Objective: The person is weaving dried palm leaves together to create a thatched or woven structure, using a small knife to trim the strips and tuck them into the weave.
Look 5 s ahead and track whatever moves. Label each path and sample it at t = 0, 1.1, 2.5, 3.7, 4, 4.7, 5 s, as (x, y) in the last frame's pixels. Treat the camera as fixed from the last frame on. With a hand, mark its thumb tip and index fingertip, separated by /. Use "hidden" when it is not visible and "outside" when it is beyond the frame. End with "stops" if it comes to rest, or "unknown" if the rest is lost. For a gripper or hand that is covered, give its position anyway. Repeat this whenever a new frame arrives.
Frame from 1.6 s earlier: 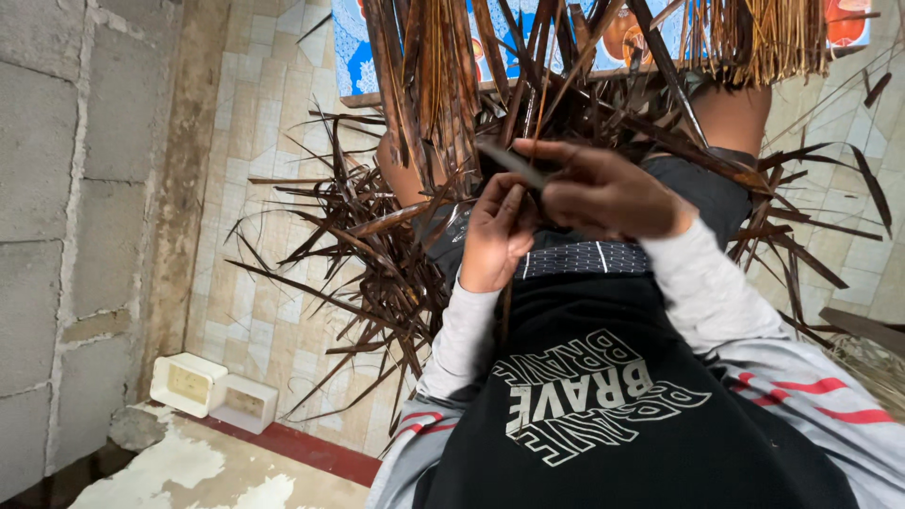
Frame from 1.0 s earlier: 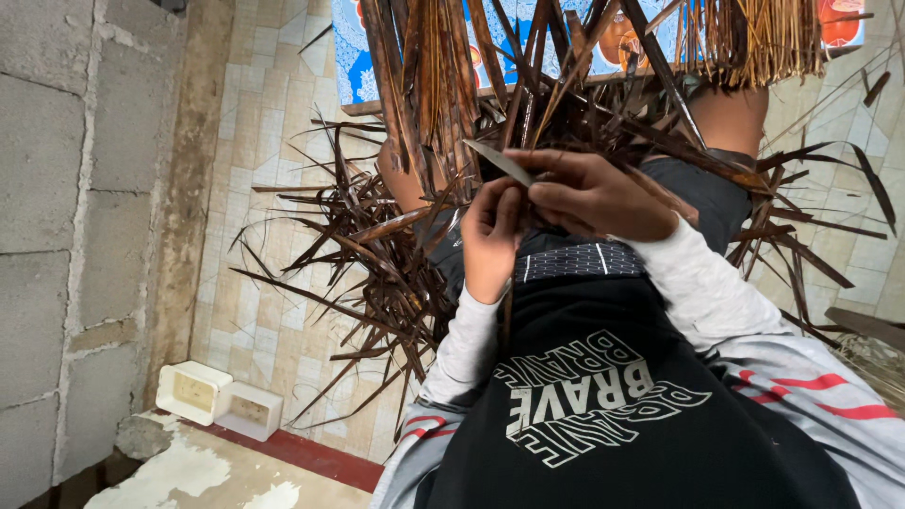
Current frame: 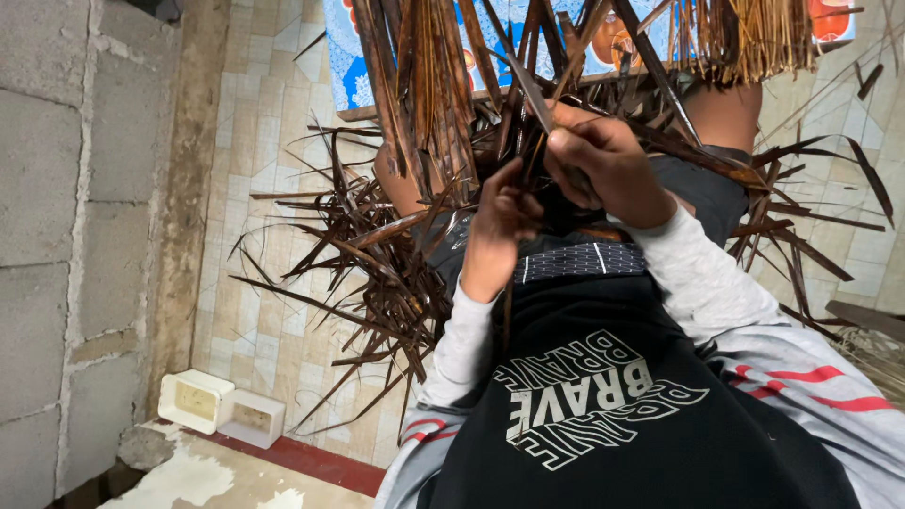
small knife: (544, 116) (585, 75) (611, 46) (539, 123) (548, 114) (528, 154) (600, 70)
thin palm leaf rib: (559, 92) (555, 129) (553, 123) (561, 91) (560, 92) (554, 105) (562, 136)
left hand: (503, 194)/(516, 163) (502, 208)/(515, 188) (491, 202)/(498, 183) (517, 181)/(536, 165) (516, 179)/(535, 172) (521, 184)/(534, 176) (525, 196)/(537, 190)
right hand: (558, 141)/(534, 132) (589, 90)/(563, 67) (614, 64)/(585, 45) (554, 148)/(534, 113) (558, 136)/(535, 111) (535, 181)/(515, 139) (599, 84)/(577, 55)

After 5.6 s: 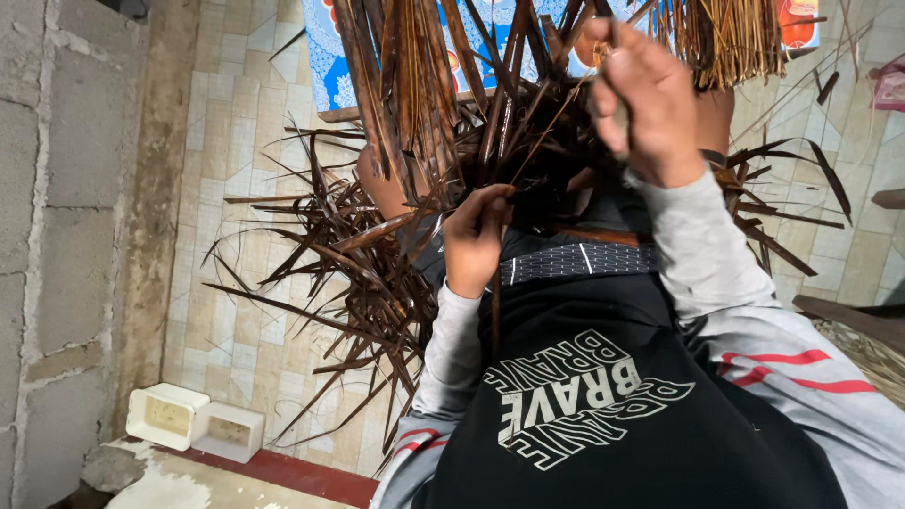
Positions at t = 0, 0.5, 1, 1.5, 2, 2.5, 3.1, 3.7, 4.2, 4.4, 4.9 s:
small knife: (617, 49) (539, 106) (519, 150) (543, 111) (527, 152) (552, 94) (581, 70) (604, 60) (662, 62) (691, 59) (492, 156)
thin palm leaf rib: (547, 130) (530, 129) (539, 110) (536, 147) (536, 109) (542, 137) (529, 115) (533, 122) (539, 135) (554, 136) (471, 180)
left hand: (499, 199)/(511, 193) (493, 199)/(506, 189) (492, 198)/(508, 190) (517, 188)/(520, 168) (515, 171)/(530, 165) (522, 188)/(522, 158) (490, 182)/(496, 167) (481, 191)/(489, 169) (487, 201)/(487, 184) (464, 221)/(478, 204) (408, 206)/(406, 207)
right hand: (613, 51)/(589, 28) (552, 123)/(525, 94) (533, 174)/(516, 129) (553, 136)/(541, 105) (537, 174)/(520, 140) (561, 124)/(533, 102) (586, 104)/(562, 73) (601, 79)/(599, 19) (656, 75)/(642, 12) (695, 81)/(684, 5) (512, 189)/(494, 158)

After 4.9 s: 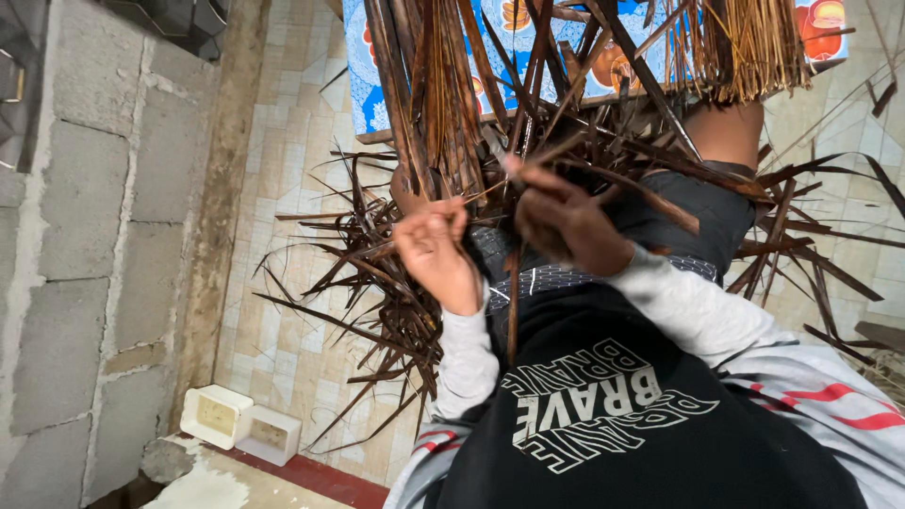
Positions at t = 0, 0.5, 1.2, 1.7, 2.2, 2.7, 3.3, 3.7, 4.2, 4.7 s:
small knife: (506, 167) (509, 165) (518, 154) (556, 118) (508, 173) (534, 129) (495, 193) (514, 112) (498, 193) (502, 185)
thin palm leaf rib: (488, 189) (526, 154) (529, 142) (531, 162) (501, 147) (515, 160) (512, 155) (511, 158) (508, 173) (502, 183)
left hand: (431, 214)/(429, 214) (494, 198)/(495, 181) (504, 195)/(511, 185) (503, 208)/(511, 196) (489, 199)/(493, 189) (501, 205)/(504, 196) (489, 201)/(495, 199) (500, 211)/(503, 201) (491, 200)/(490, 195) (493, 202)/(497, 196)
right hand: (525, 198)/(509, 169) (531, 189)/(510, 177) (530, 184)/(539, 111) (546, 141)/(555, 93) (519, 200)/(525, 115) (544, 149)/(532, 126) (511, 214)/(494, 167) (526, 140)/(533, 153) (513, 211)/(490, 186) (520, 208)/(490, 168)

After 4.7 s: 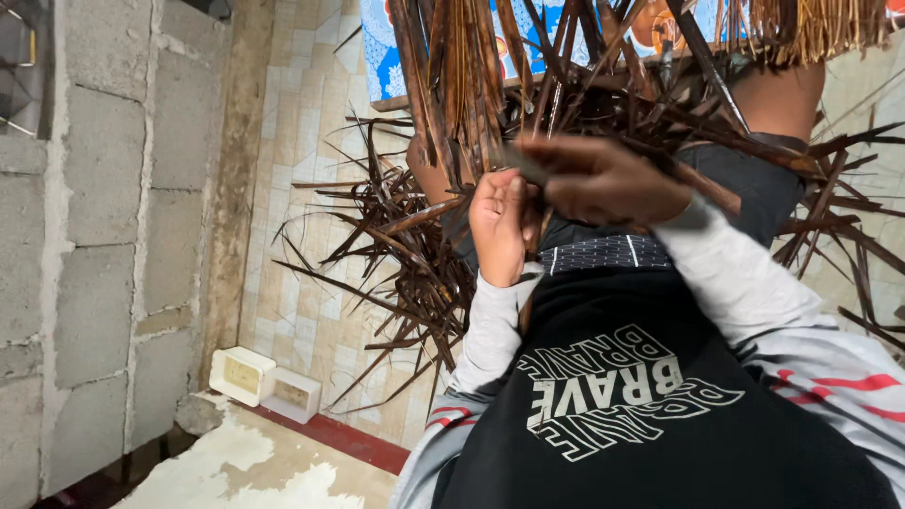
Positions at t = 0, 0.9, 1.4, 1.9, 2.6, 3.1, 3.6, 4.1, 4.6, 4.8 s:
small knife: (527, 165) (572, 70) (567, 72) (525, 172) (595, 72) (538, 118) (601, 109) (780, 38) (766, 41) (733, 52)
thin palm leaf rib: (526, 163) (544, 139) (557, 148) (538, 147) (562, 146) (547, 147) (545, 152) (763, 10) hidden hidden
left hand: (516, 182)/(520, 175) (531, 193)/(534, 190) (539, 194)/(541, 190) (525, 187)/(528, 182) (541, 194)/(545, 193) (536, 190)/(538, 189) (496, 174)/(500, 170) (481, 89)/(454, 58) (480, 104)/(470, 106) (484, 115)/(478, 115)
right hand: (546, 192)/(514, 147) (598, 103)/(573, 60) (570, 105)/(556, 69) (550, 191)/(517, 171) (597, 96)/(571, 78) (560, 144)/(537, 130) (588, 132)/(592, 130) (754, 29)/(751, 57) (742, 53)/(768, 39) (702, 98)/(752, 22)

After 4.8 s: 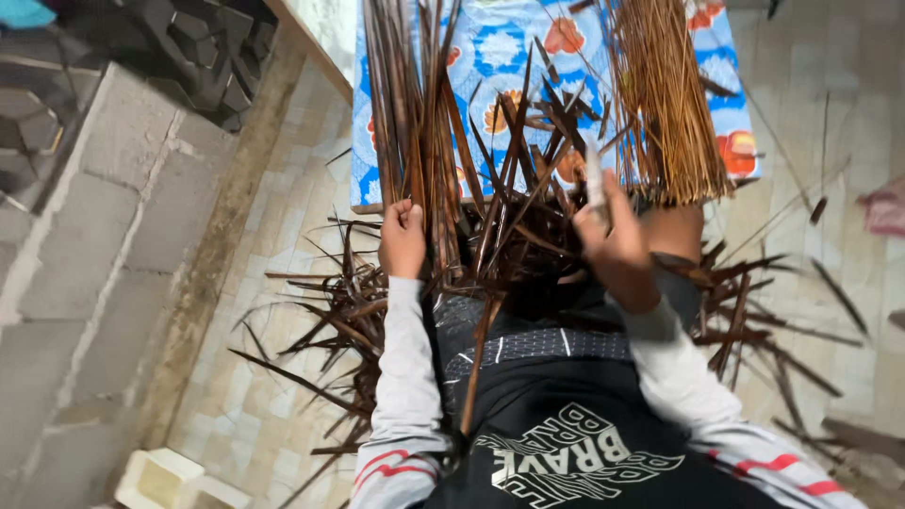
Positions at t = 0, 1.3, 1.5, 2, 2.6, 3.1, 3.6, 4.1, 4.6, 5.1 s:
small knife: (595, 191) (508, 238) (487, 232) (473, 234) (476, 248) (476, 240) (514, 210) (507, 201) (534, 191) (464, 237)
long dark brown palm leaf: (414, 127) (492, 140) (485, 154) (484, 187) (484, 193) (490, 190) (530, 187) (519, 191) (532, 191) (479, 206)
left hand: (418, 209)/(414, 209) (479, 247)/(490, 255) (478, 252)/(488, 253) (473, 241)/(477, 243) (477, 245)/(481, 261) (477, 244)/(487, 256) (498, 268)/(512, 272) (467, 274)/(477, 271) (444, 287)/(451, 269) (461, 276)/(455, 246)
right hand: (578, 218)/(607, 174) (513, 246)/(503, 251) (496, 241)/(488, 234) (480, 248)/(470, 225) (487, 262)/(469, 237) (484, 256)/(478, 229) (525, 239)/(517, 211) (515, 229)/(509, 197) (535, 213)/(534, 181) (476, 259)/(468, 230)

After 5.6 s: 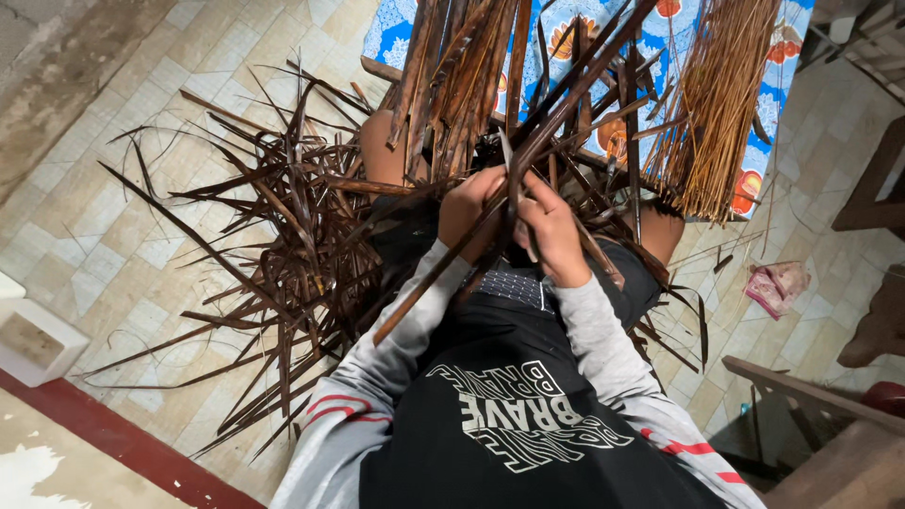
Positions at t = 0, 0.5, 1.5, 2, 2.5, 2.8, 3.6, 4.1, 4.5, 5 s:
small knife: (511, 170) (512, 165) (539, 159) (552, 149) (591, 141) (540, 191) (532, 160) (551, 153) (541, 155) (548, 172)
long dark brown palm leaf: (534, 146) (532, 152) (538, 149) (540, 153) (561, 148) (520, 153) (534, 174) (544, 170) (536, 172) (518, 167)
left hand: (504, 181)/(513, 168) (505, 176)/(516, 169) (515, 179)/(523, 158) (516, 183)/(521, 170) (492, 188)/(494, 168) (484, 169)/(486, 168) (503, 196)/(505, 188) (501, 203)/(504, 191) (502, 204)/(505, 195) (509, 198)/(510, 180)
right hand: (515, 200)/(518, 166) (526, 199)/(526, 167) (544, 189)/(548, 151) (555, 185)/(561, 141) (582, 161)/(603, 139) (550, 219)/(546, 224) (543, 187)/(530, 177) (559, 178)/(554, 178) (554, 178)/(543, 164) (551, 188)/(560, 155)

